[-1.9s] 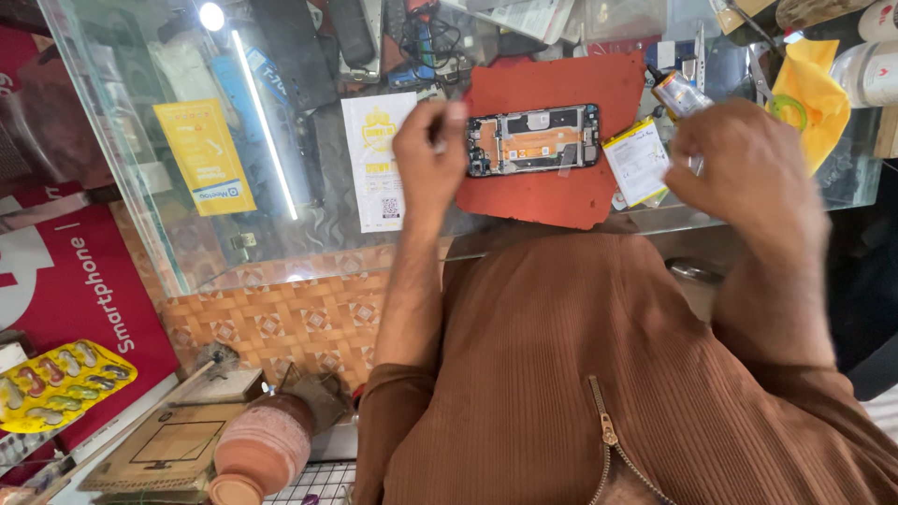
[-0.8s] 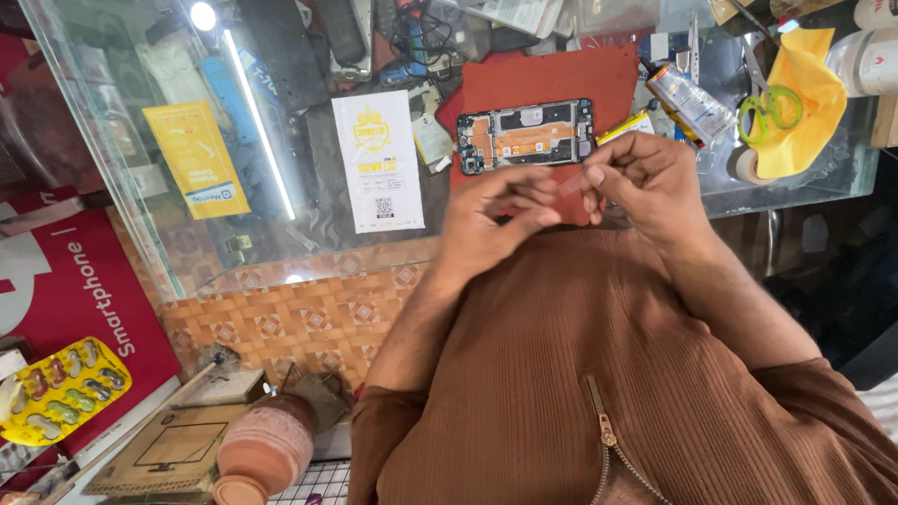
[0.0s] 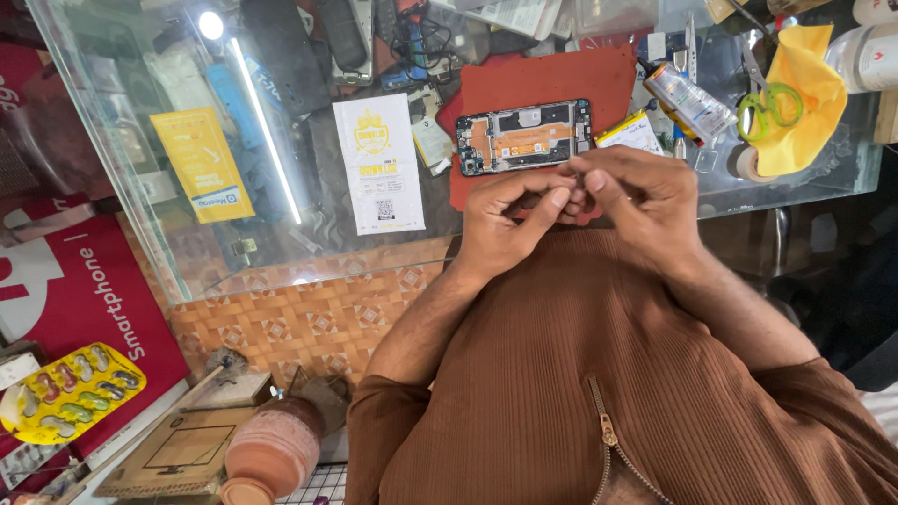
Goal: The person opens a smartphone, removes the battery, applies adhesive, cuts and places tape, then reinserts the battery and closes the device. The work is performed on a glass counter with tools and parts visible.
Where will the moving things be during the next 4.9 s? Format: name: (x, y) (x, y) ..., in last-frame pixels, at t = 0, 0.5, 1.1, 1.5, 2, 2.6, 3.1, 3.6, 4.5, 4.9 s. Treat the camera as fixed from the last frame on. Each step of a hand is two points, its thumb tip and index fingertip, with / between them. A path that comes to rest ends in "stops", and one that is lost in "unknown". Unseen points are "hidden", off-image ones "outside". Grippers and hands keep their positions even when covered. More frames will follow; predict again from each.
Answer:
left hand: (556, 195)/(569, 184) (482, 167)/(484, 168) (461, 180)/(462, 185) (464, 175)/(464, 180) (466, 168)/(465, 173) (468, 166)/(465, 171) stops
right hand: (592, 171)/(578, 157) (590, 136)/(599, 125) (580, 158)/(568, 146) (580, 176)/(572, 154) (596, 183)/(567, 163) (568, 147)/(569, 140) (569, 145)/(576, 137) (573, 149)/(581, 138) (582, 164)/(588, 157) (597, 178)/(601, 167)

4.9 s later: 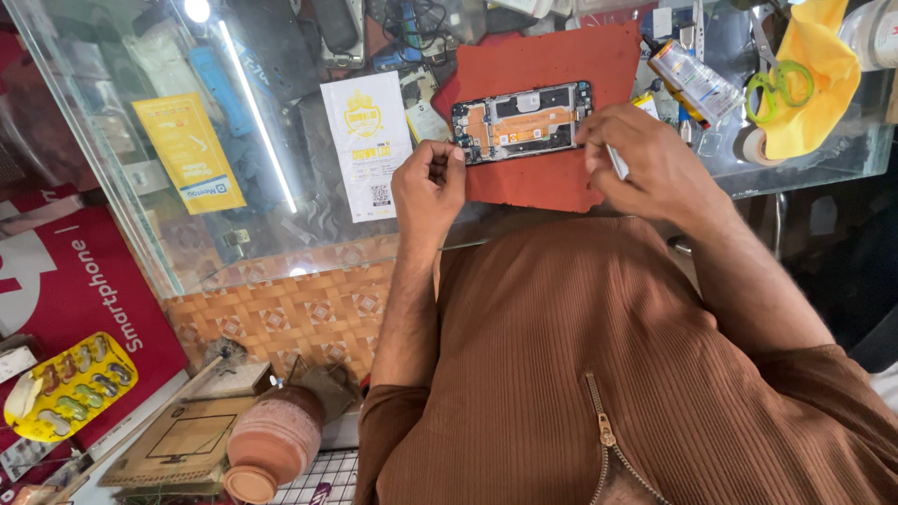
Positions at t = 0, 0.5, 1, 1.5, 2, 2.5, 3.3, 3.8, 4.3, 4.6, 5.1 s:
white and yellow phone battery: (631, 140) (631, 140) (631, 140) (645, 136) (613, 117) (510, 148) (504, 156) (498, 159) (500, 154) stops
glue tube with black nozzle: (695, 83) (695, 83) (691, 87) (720, 58) stops
left hand: (459, 149)/(455, 157) (441, 152)/(428, 160) (464, 161)/(438, 132) (496, 166)/(460, 96) (495, 168)/(458, 99) (499, 173)/(461, 104) (501, 172)/(465, 108) (490, 172)/(475, 132) (489, 171)/(496, 144) (488, 173)/(505, 144) (486, 169)/(505, 137)
right hand: (593, 166)/(598, 154) (637, 126)/(641, 120) (685, 110)/(706, 77) (610, 173)/(660, 100) (639, 120)/(637, 71) (552, 113)/(540, 91) (549, 126)/(534, 104) (552, 127)/(534, 108) (545, 130)/(531, 107) (543, 128)/(522, 115) (509, 110)/(514, 95)

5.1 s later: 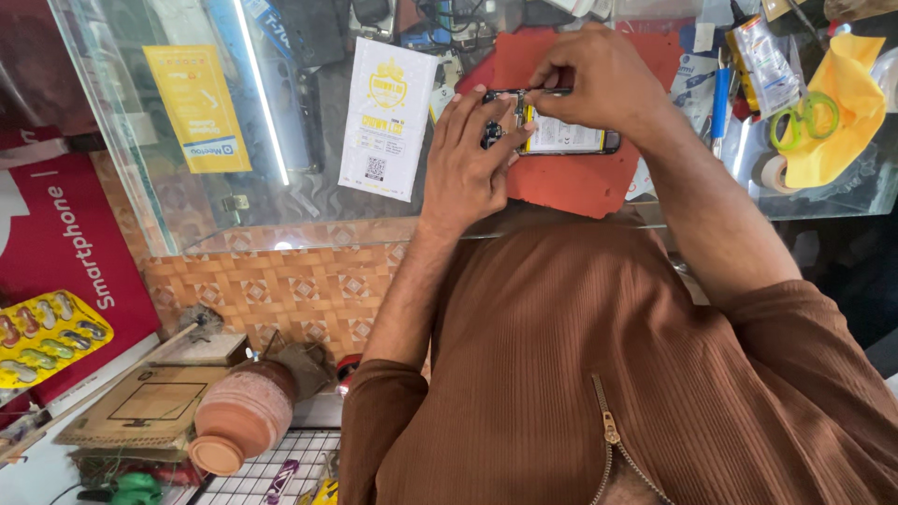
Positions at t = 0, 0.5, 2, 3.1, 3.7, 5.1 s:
opened smartphone: (550, 122) (552, 125) (549, 122) (549, 178) (552, 184) (556, 187)
left hand: (506, 156)/(531, 126) (507, 158)/(533, 127) (511, 150)/(494, 68) (548, 171)/(520, 133) (563, 184)/(532, 142) (563, 183)/(537, 146)
right hand: (535, 100)/(543, 85) (530, 104)/(548, 89) (574, 145)/(552, 105) (601, 189)/(591, 184) (591, 200)/(599, 202) (594, 208)/(609, 211)

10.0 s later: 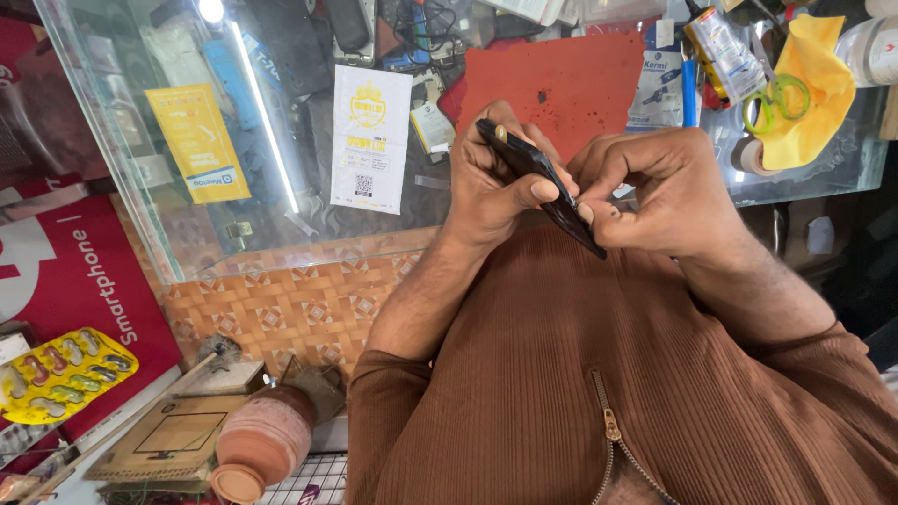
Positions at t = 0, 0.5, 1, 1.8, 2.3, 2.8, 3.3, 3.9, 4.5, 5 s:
opened smartphone: (542, 188) (541, 188) (541, 188) (537, 184) (535, 228) (531, 241) (551, 209) (563, 218) (563, 206) (562, 204)
white and yellow phone battery: hidden hidden hidden hidden (566, 221) (561, 230) (576, 199) (584, 207) (579, 199) (579, 197)
left hand: (552, 185)/(514, 148) (551, 183)/(514, 147) (550, 183)/(513, 147) (520, 199)/(501, 153) (501, 301)/(486, 230) (515, 307)/(495, 241) (503, 299)/(485, 163) (510, 199)/(502, 192) (527, 229)/(517, 218) (528, 227)/(517, 214)
right hand: (584, 209)/(598, 209) (584, 209)/(599, 210) (586, 206)/(598, 210) (580, 223)/(585, 186) (563, 239)/(582, 245) (557, 243)/(580, 253) (578, 221)/(593, 227) (584, 238)/(597, 243) (576, 216)/(593, 224) (576, 211)/(594, 220)

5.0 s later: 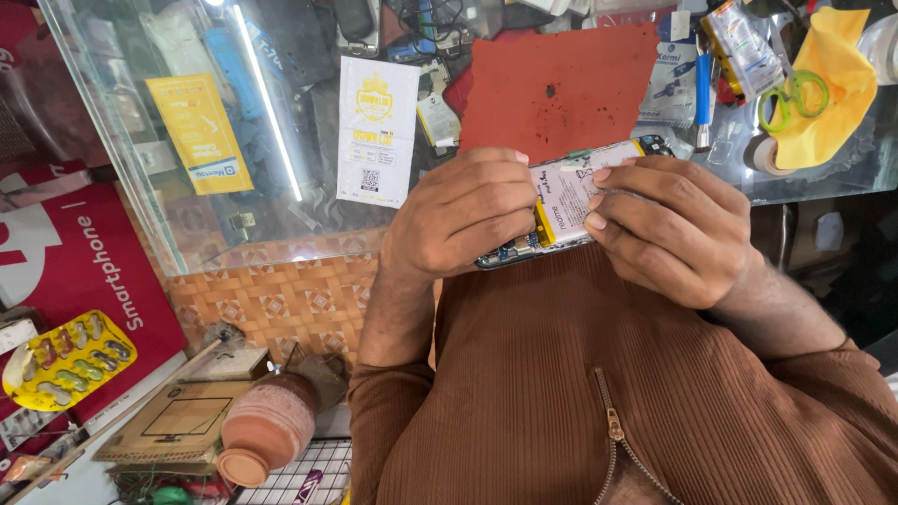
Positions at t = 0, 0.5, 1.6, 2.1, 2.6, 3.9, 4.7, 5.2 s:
opened smartphone: (571, 201) (569, 191) (563, 146) (572, 144) (587, 163) (594, 169) (577, 163) (579, 153)
white and yellow phone battery: (589, 194) (588, 184) (565, 185) (570, 178) (579, 193) (588, 199) (578, 196) (584, 186)
left hand: (535, 223)/(525, 210) (549, 205)/(527, 179) (552, 159)/(536, 99) (560, 162)/(546, 90) (578, 179)/(581, 96) (585, 189)/(582, 104) (562, 181)/(553, 112) (568, 175)/(554, 102)
right hand: (585, 208)/(603, 217) (599, 201)/(613, 210) (598, 131)/(611, 115) (600, 133)/(616, 107) (597, 149)/(616, 66) (599, 157)/(619, 88) (620, 146)/(618, 112) (616, 119)/(622, 98)

